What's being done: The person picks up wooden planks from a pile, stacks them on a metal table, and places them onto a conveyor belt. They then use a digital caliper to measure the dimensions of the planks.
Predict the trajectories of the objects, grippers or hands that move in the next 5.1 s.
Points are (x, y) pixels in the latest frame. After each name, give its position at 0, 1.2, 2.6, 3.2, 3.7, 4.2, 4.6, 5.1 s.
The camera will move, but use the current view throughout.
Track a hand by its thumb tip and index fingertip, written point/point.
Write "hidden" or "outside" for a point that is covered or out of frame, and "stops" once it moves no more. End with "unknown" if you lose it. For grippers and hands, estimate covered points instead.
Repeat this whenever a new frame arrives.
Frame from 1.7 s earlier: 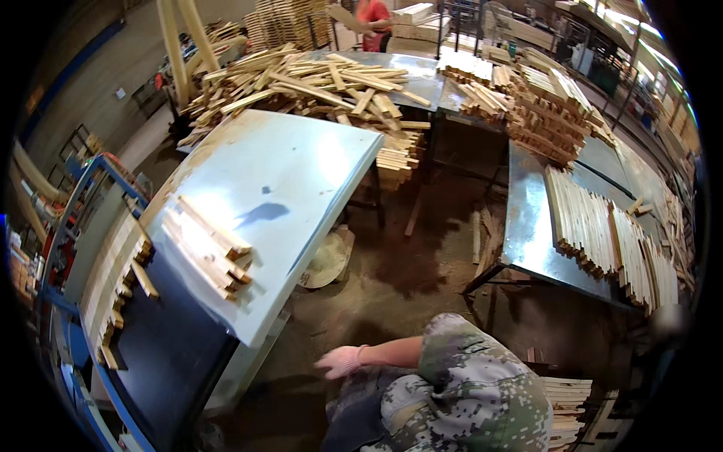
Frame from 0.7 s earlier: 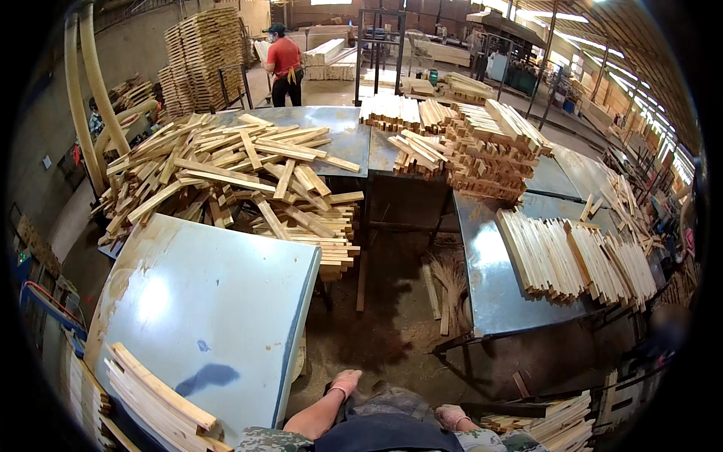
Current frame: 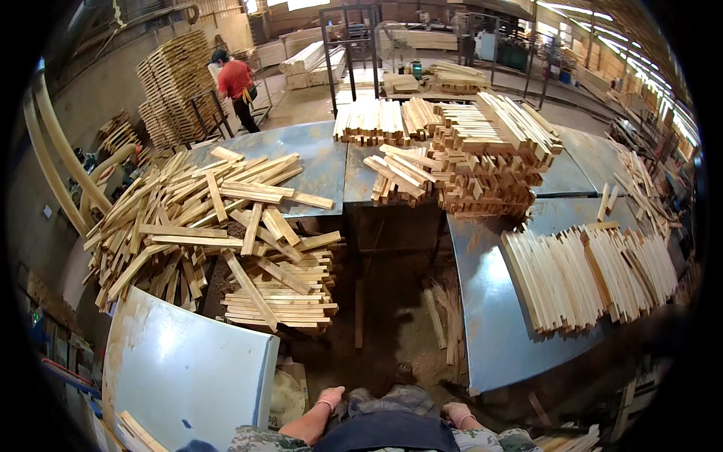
small bundle of wooden planks: (403, 168) (403, 168) (403, 168) (407, 175) (412, 175) (418, 175) (410, 161) (336, 164)
left hand: (351, 388)/(346, 391) (356, 298)/(352, 306) (364, 231)/(360, 236) (403, 184)/(397, 187) (412, 177)/(405, 189) (423, 178)/(414, 181) (417, 170)/(403, 169) (350, 171)/(327, 168)
right hand: (449, 409)/(446, 410) (410, 272)/(413, 271) (367, 201)/(364, 204) (420, 166)/(424, 161) (424, 172)/(425, 169) (423, 169)/(422, 173) (413, 156)/(411, 158) (342, 166)/(339, 171)

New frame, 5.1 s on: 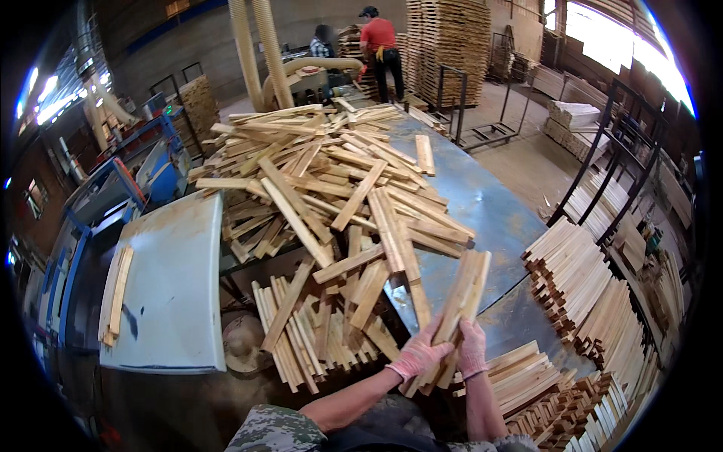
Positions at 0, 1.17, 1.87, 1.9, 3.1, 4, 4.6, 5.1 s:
bundle of long wooden planks: (115, 295) (115, 295) (126, 298) (126, 298) (82, 309) (68, 308) stops
small bundle of wooden planks: (452, 322) (169, 335) (151, 293) (150, 293) (91, 309) (73, 307) stops
left hand: (452, 346)/(443, 310) (169, 336)/(158, 326) (111, 297)/(98, 291) (112, 298)/(101, 295) (80, 324)/(74, 319) (145, 402)/(149, 400) (188, 395)/(189, 397) (262, 403)/(260, 404)
right hand: (464, 319)/(459, 316) (169, 330)/(178, 314) (152, 290)/(164, 279) (151, 290)/(163, 279) (89, 315)/(96, 305) (87, 347)/(92, 342) (198, 451)/(212, 443) outside

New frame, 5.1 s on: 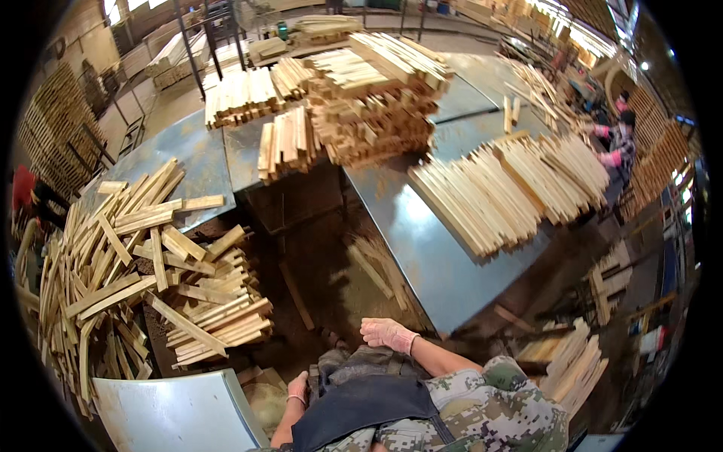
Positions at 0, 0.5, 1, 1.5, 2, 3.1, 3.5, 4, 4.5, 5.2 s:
two-layer stack of wooden planks: (287, 144) (287, 144) (287, 149) (281, 155) (282, 169) (179, 292) (239, 446) outside hidden hidden
left hand: (302, 371)/(307, 375) (268, 263)/(271, 266) (258, 177)/(247, 182) (261, 177)/(256, 180) (267, 184)/(257, 190) (201, 322)/(187, 341) outside outside unknown
right hand: (363, 326)/(357, 322) (309, 213)/(323, 210) (318, 161)/(331, 160) (309, 173)/(319, 173) (310, 167)/(317, 166) (191, 248)/(185, 242) (211, 402)/(205, 400) outside outside unknown

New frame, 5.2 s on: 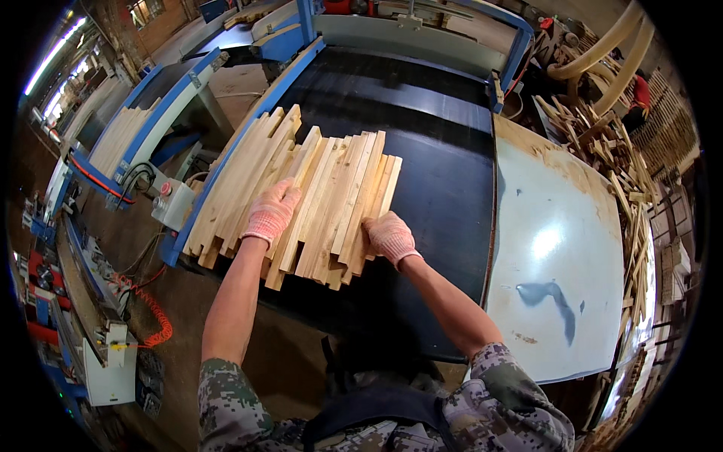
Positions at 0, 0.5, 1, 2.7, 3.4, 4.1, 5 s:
two-layer stack of wooden planks: (336, 207) (333, 206) (393, 224) hidden hidden hidden hidden
left hand: (300, 194)/(289, 181) (308, 191)/(290, 185) (418, 231)/(389, 210) (465, 371)/(461, 368) (543, 430)/(544, 430) outside/(542, 450) outside/(545, 448)
right hand: (370, 220)/(382, 231) (339, 210)/(366, 210) (445, 245)/(457, 233) (422, 447)/(415, 445) outside outside outside

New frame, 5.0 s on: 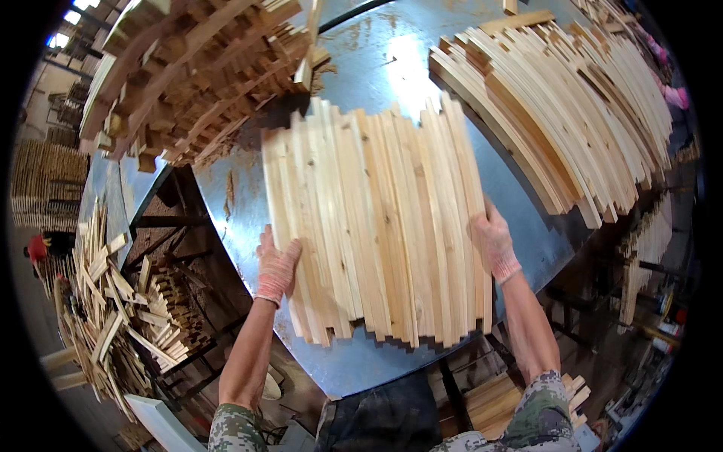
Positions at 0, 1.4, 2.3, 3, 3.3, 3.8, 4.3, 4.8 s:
wide row of wooden planks: (376, 224) (219, 369) (228, 447) outside outside outside outside (231, 449)
left hand: (298, 243)/(271, 228) outside/(200, 439) outside outside outside outside outside outside
right hand: (475, 216)/(475, 199) (225, 406)/(222, 384) (185, 445)/(183, 438) outside outside outside outside outside

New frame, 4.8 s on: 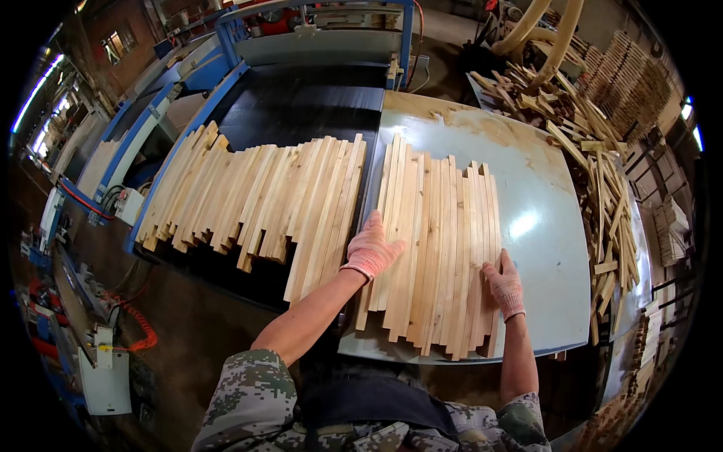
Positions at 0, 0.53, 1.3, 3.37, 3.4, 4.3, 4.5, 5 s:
wide row of wooden planks: (435, 249) (476, 263) stops
left hand: (400, 245)/(371, 212) (192, 215)/(181, 202) (135, 215)/(119, 202) (226, 344)/(243, 339) (226, 343)/(242, 338) (227, 339)/(240, 333) unknown
right hand: (486, 263)/(503, 251) (406, 262)/(435, 228) (395, 261)/(414, 235) (365, 302)/(393, 277) stops

